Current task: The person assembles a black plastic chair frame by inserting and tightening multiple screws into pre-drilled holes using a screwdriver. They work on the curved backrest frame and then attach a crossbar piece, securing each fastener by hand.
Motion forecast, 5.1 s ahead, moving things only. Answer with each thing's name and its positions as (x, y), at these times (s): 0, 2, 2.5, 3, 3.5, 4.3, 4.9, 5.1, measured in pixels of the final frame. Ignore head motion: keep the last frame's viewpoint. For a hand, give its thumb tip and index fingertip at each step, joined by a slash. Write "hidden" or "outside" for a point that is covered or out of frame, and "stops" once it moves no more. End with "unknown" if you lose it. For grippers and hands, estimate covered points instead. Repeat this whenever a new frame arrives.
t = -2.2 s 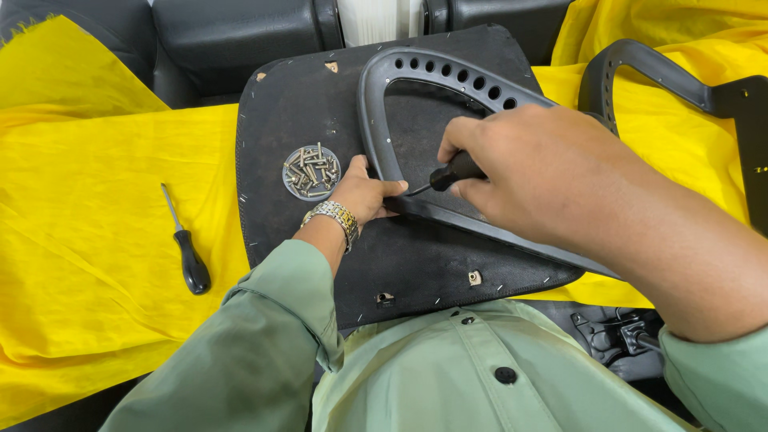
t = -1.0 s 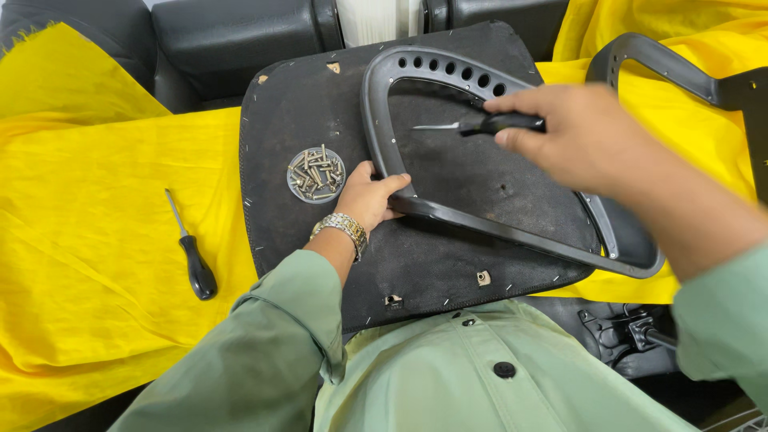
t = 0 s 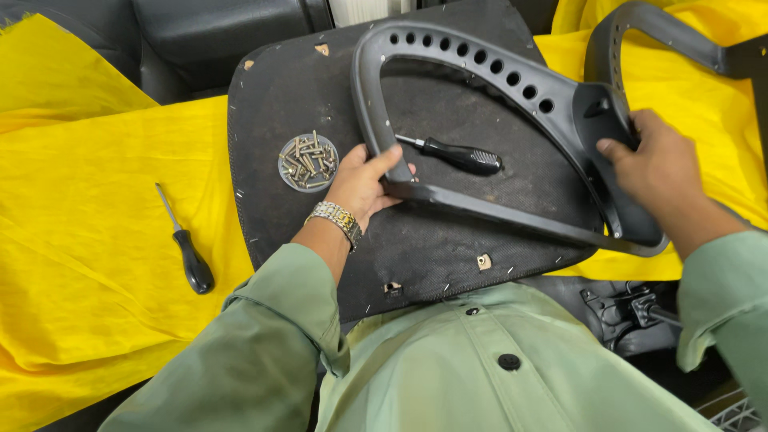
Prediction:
black plastic perforated armrest frame: (548, 104) outside outside outside (660, 189) (574, 103) (605, 112) (601, 117)
black plastic perforated armrest frame: (702, 72) (702, 72) (702, 72) (702, 72) (702, 72) (702, 72) outside outside
left hand: (394, 143)/(396, 148) outside outside (536, 109)/(581, 124) (385, 112)/(440, 100) (418, 116)/(424, 123) (419, 131)/(406, 146) (414, 150)/(403, 160)

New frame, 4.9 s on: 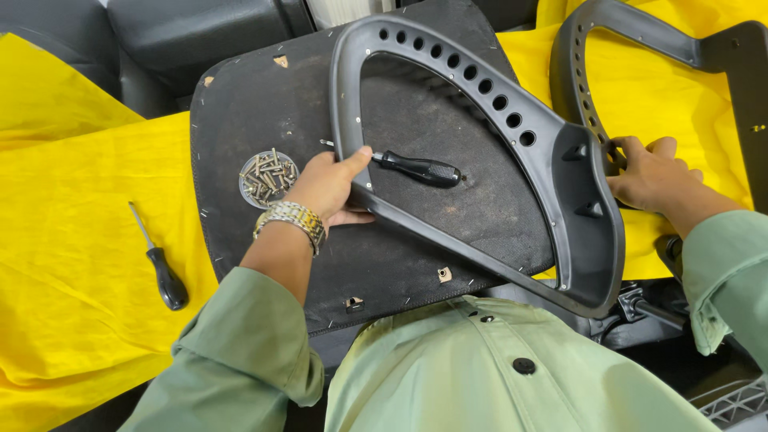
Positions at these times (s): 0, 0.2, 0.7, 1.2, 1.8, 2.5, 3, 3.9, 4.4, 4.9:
black plastic perforated armrest frame: (529, 137) (531, 137) (534, 135) (548, 132) (636, 128) outside outside (741, 114) stops
black plastic perforated armrest frame: (672, 120) (671, 121) (674, 115) (681, 134) (734, 114) (745, 129) (712, 133) (626, 179) (633, 157) (502, 105)
left hand: (367, 147)/(361, 160) (367, 165)/(362, 172) (337, 150)/(364, 169) (405, 195)/(374, 184) (424, 140)/(423, 149) (604, 61)/(587, 79) (621, 89)/(596, 110) (543, 100)/(553, 100) (562, 165)/(577, 182) (365, 236)/(433, 231)
right hand: (595, 183)/(617, 146) (595, 182)/(618, 144) (604, 181)/(622, 143) (642, 221)/(636, 171) (730, 184)/(741, 134) outside outside unknown

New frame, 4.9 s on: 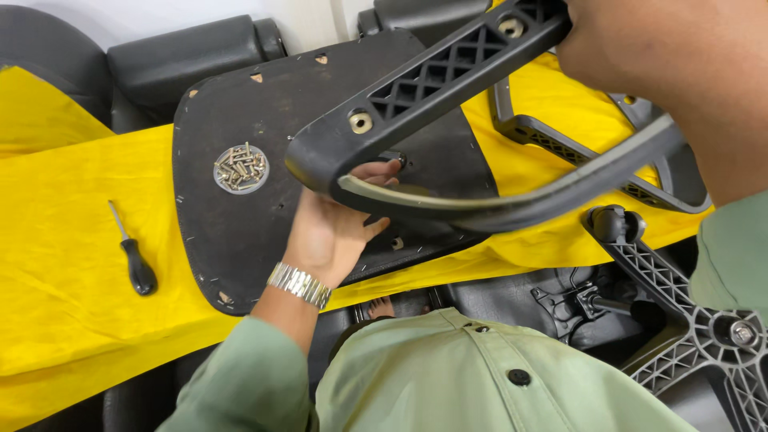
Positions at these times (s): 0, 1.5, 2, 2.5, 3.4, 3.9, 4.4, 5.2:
black plastic perforated armrest frame: (456, 126) (313, 294) (318, 290) (329, 286) (328, 286) (322, 285) stops
left hand: (317, 165)/(375, 169) (147, 318)/(188, 296) (168, 320)/(202, 303) (181, 258)/(204, 275) (257, 341)/(206, 293) (246, 336)/(202, 291) (253, 342)/(224, 295) (250, 343)/(227, 302)
right hand: (566, 53)/(553, 18) (417, 304)/(437, 281) (416, 290)/(433, 267) (425, 287)/(437, 263) (430, 283)/(445, 263) (426, 286)/(448, 269) (415, 280)/(439, 255) (408, 285)/(394, 219)

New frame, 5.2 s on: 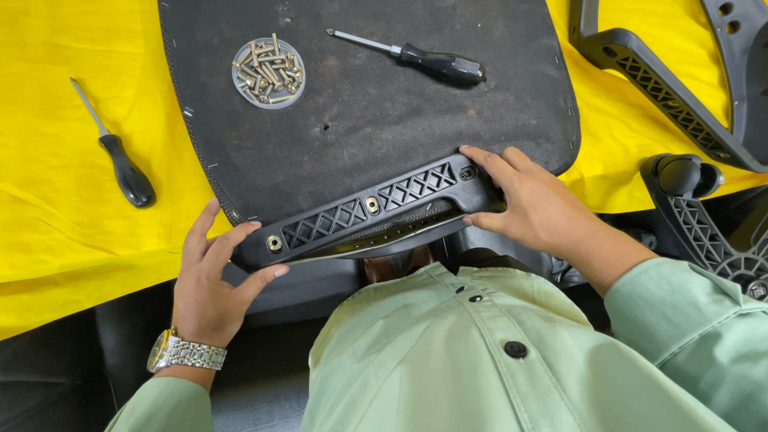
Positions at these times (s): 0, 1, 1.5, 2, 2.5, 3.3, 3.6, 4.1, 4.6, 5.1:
silver screw: hidden hidden hidden hidden hidden (281, 14) (286, 11) (260, 27) (309, 30) (309, 30)
silver screw: hidden hidden hidden hidden (270, 36) (312, 37) stops
silver screw: hidden hidden hidden hidden hidden hidden hidden hidden outside (232, 10)
left hand: (282, 273)/(254, 226) (258, 89)/(253, 75) (293, 67)/(294, 63) (288, 67)/(290, 52) (271, 38)/(268, 26) outside/(227, 9) (290, 20)/(270, 20) (283, 45)/(272, 42) outside outside

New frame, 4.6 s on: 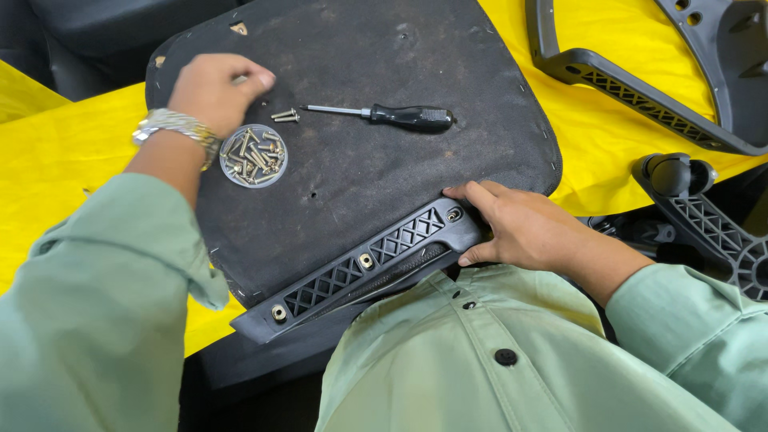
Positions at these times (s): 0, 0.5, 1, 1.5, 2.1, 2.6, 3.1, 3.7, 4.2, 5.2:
black plastic perforated armrest frame: (366, 265) (366, 264) (364, 264) (365, 265) (365, 265) (338, 275) (322, 285) (338, 277) stops
silver screw: (241, 79) (210, 112) (219, 126) (207, 113) (328, 159) (443, 202) (440, 207) (458, 208) (454, 214) (450, 216)
left hand: (265, 82)/(266, 80) (202, 86)/(227, 81) (231, 131)/(240, 121) (220, 116)/(214, 122) (269, 90)/(272, 101) (439, 205)/(438, 202) (430, 203)/(435, 198) (443, 230)/(448, 204) (467, 262)/(440, 194) (457, 247)/(441, 211)
right hand: (457, 266)/(446, 190) (455, 267)/(444, 189) (454, 266)/(444, 188) (454, 267)/(444, 189) (455, 268)/(444, 190) (458, 268)/(442, 189) (445, 218)/(441, 204) (458, 213)/(467, 215) (456, 220)/(469, 212) (459, 224)/(463, 211)

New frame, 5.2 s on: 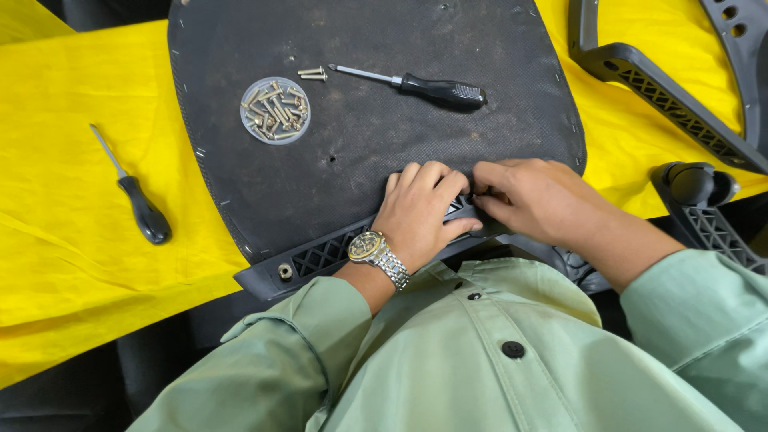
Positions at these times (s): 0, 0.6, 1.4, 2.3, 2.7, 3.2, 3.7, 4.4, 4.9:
large black-handled screwdriver: (419, 86) (419, 86) (419, 86) (419, 86) (419, 86) (419, 86) (554, 34) (561, 139) (558, 166)
left hand: (475, 227)/(464, 190) (476, 227)/(462, 191) (475, 226)/(463, 194) (475, 225)/(466, 182) (476, 222)/(475, 180) (475, 218)/(474, 190) (475, 218)/(477, 196) stops
right hand: (481, 204)/(486, 191) (476, 203)/(487, 191) (474, 198)/(488, 189) (483, 210)/(483, 196) (471, 192)/(492, 180) (460, 117)/(460, 62) (582, 40)/(596, 20) (568, 150)/(566, 115) (557, 190)/(555, 123)

